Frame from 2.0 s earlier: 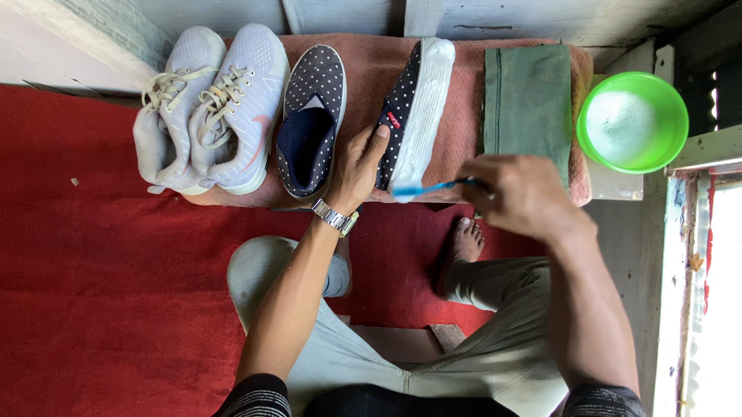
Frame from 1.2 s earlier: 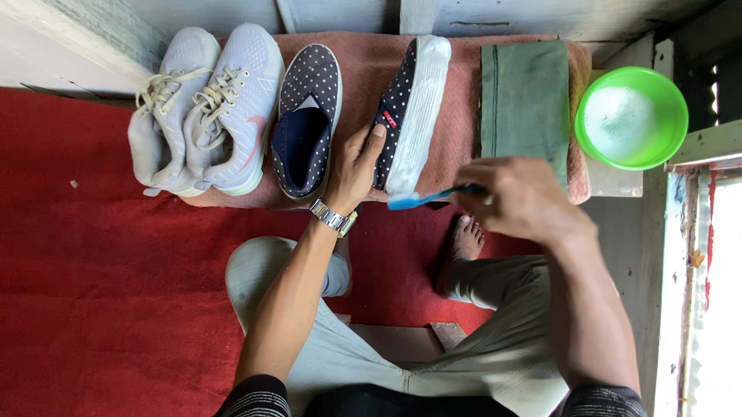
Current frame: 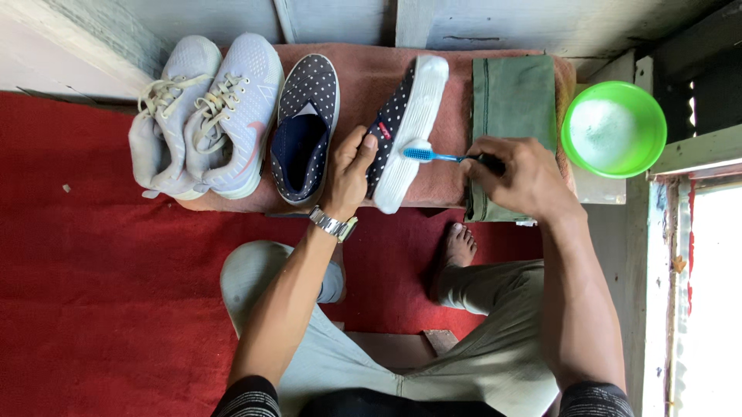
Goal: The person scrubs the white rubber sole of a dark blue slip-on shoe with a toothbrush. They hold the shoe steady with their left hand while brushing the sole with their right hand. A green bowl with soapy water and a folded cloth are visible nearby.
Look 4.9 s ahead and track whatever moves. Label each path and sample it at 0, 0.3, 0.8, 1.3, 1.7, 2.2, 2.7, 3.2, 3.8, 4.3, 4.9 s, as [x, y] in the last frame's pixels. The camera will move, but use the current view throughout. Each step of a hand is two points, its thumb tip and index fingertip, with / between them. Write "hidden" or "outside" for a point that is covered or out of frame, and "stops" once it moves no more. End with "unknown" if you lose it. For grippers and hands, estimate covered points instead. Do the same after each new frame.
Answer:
blue toothbrush: [454, 159] [455, 158] [439, 173] [458, 151] [451, 158] [468, 137] [470, 130] [464, 136] [477, 115] [483, 112] [475, 114]
right hand: [468, 169]/[468, 162] [470, 172]/[471, 163] [455, 185]/[454, 171] [475, 164]/[475, 156] [466, 173]/[467, 161] [481, 151]/[480, 146] [485, 145]/[485, 138] [480, 150]/[479, 144] [491, 131]/[488, 128] [496, 122]/[492, 126] [489, 127]/[489, 125]

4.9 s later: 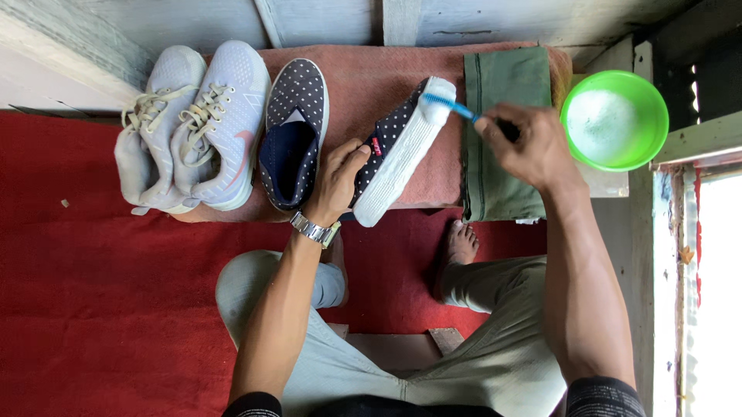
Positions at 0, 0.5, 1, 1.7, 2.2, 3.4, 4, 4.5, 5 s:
navy polka-dot slip-on shoe: [400, 149] [400, 150] [401, 148] [400, 148] [401, 149] [399, 132] [401, 138] [396, 136] [392, 128]
blue toothbrush: [467, 114] [476, 111] [463, 127] [460, 130] [470, 123] [468, 126] [445, 153] [456, 134] [424, 172]
left hand: [368, 147]/[364, 166] [366, 142]/[363, 161] [369, 143]/[363, 162] [368, 145]/[364, 164] [368, 148]/[365, 166] [364, 140]/[372, 156] [366, 143]/[372, 156] [359, 137]/[369, 152] [344, 136]/[351, 128]
right hand: [482, 127]/[482, 125] [490, 126]/[491, 125] [478, 142]/[477, 138] [474, 142]/[475, 139] [487, 142]/[485, 138] [484, 138]/[485, 142] [460, 160]/[456, 162] [472, 149]/[469, 152] [432, 179]/[437, 186]

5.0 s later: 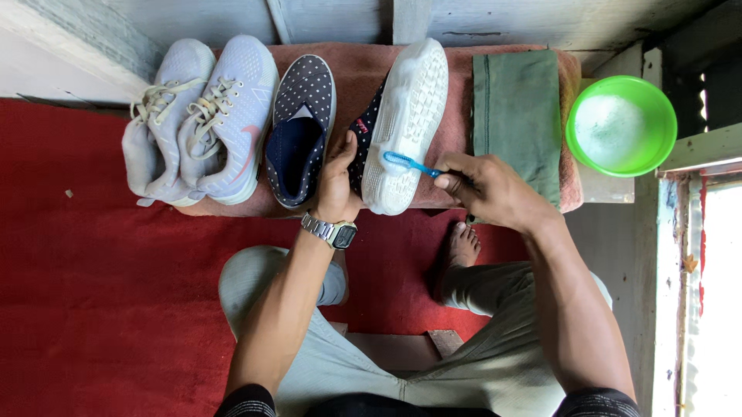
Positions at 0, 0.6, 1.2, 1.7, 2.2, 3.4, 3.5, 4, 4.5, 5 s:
blue toothbrush: [430, 173] [430, 182] [432, 182] [443, 157] [442, 174] [439, 175] [445, 160] [439, 179] [449, 159] [444, 160]
left hand: [350, 134]/[358, 127] [360, 130]/[365, 126] [365, 129]/[372, 129] [357, 133]/[364, 124] [366, 136]/[374, 151] [371, 138]/[371, 137] [369, 139]/[371, 139] [378, 134]/[387, 138] [383, 139]/[393, 131] [381, 143]/[385, 147]
right hand: [438, 180]/[442, 187] [439, 189]/[440, 196] [438, 188]/[439, 194] [454, 163]/[451, 167] [465, 180]/[455, 177] [461, 180]/[452, 176] [465, 166]/[457, 162] [461, 187]/[450, 179] [469, 169]/[456, 163] [468, 168]/[455, 159]

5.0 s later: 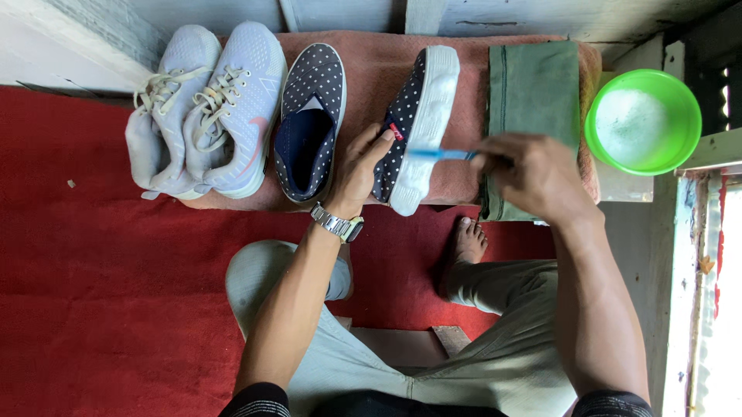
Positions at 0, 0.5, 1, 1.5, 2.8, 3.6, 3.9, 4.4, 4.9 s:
navy polka-dot slip-on shoe: [415, 130] [419, 137] [415, 151] stops
blue toothbrush: [460, 155] [480, 135] [482, 126] [479, 129] [514, 81] [511, 91] [496, 110] [472, 149] [474, 160]
left hand: [394, 137]/[398, 140] [390, 136]/[392, 152] [390, 146]/[390, 152] [389, 149]/[391, 153] [391, 152]/[389, 158] [390, 153]/[389, 160] [390, 152]/[389, 160] [390, 152]/[394, 154] [389, 151]/[396, 150]
right hand: [485, 164]/[472, 154] [496, 145]/[492, 137] [500, 139]/[496, 131] [498, 138]/[490, 134] [527, 97]/[527, 119] [525, 106]/[529, 125] [506, 121]/[505, 139] [462, 152]/[464, 168] [479, 166]/[481, 175]

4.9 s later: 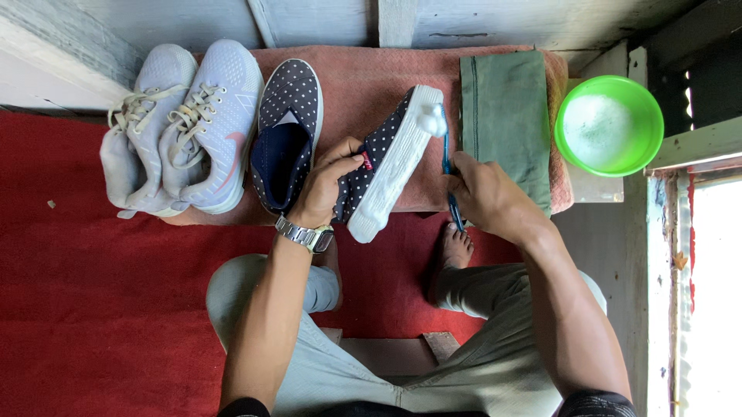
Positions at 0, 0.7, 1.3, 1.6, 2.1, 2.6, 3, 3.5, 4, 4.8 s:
navy polka-dot slip-on shoe: [388, 161] [390, 156] [389, 145] [387, 142] [383, 130] [384, 131] [383, 131] stops
blue toothbrush: [448, 169] [450, 141] [444, 142] [440, 146] [434, 160] [437, 154] [431, 169] [430, 171] [441, 158] [419, 190]
left hand: [364, 163]/[371, 162] [363, 157]/[371, 156] [361, 149]/[370, 148] [360, 146]/[369, 144] [356, 133]/[366, 131] [358, 143]/[365, 151] [360, 142]/[363, 160] [361, 139]/[370, 151] [349, 134]/[358, 140] [348, 138]/[356, 142]
right hand: [453, 175]/[456, 183] [459, 158]/[462, 151] [457, 152]/[457, 143] [456, 155]/[453, 146] [450, 167]/[445, 163] [456, 167]/[450, 159] [449, 178]/[444, 178] [457, 179]/[444, 174] [451, 169]/[445, 164] [441, 190]/[437, 183]

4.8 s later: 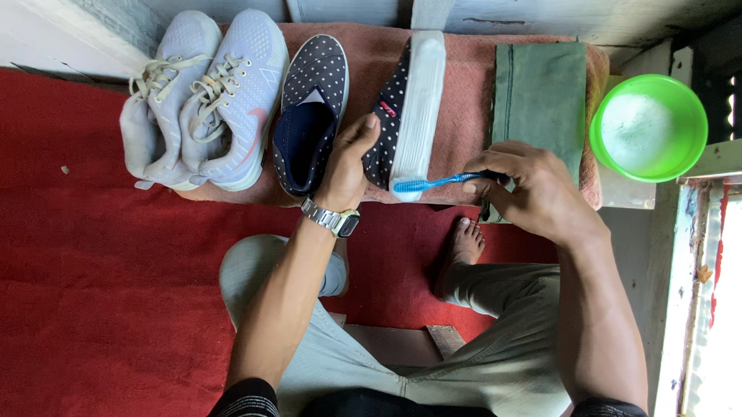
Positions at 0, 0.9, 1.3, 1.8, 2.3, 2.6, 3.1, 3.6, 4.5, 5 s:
navy polka-dot slip-on shoe: [406, 117] [415, 119] [415, 118] [413, 120] [415, 123] [418, 121] [418, 145] stops
blue toothbrush: [448, 181] [460, 163] [440, 196] [459, 163] [452, 168] [458, 157] [478, 139] [473, 143] [491, 114] [498, 103]
left hand: [374, 121]/[381, 127] [394, 124]/[405, 127] [389, 130]/[407, 135] [387, 132]/[406, 133] [391, 123]/[401, 126] [389, 128]/[395, 137] [393, 139]/[393, 150] stops
right hand: [470, 182]/[467, 175] [486, 163]/[483, 157] [456, 187]/[468, 195] [484, 167]/[483, 157] [478, 177]/[471, 163] [482, 166]/[474, 153] [496, 147]/[495, 139] [485, 152]/[487, 143] [503, 124]/[502, 115] [516, 115]/[511, 114]

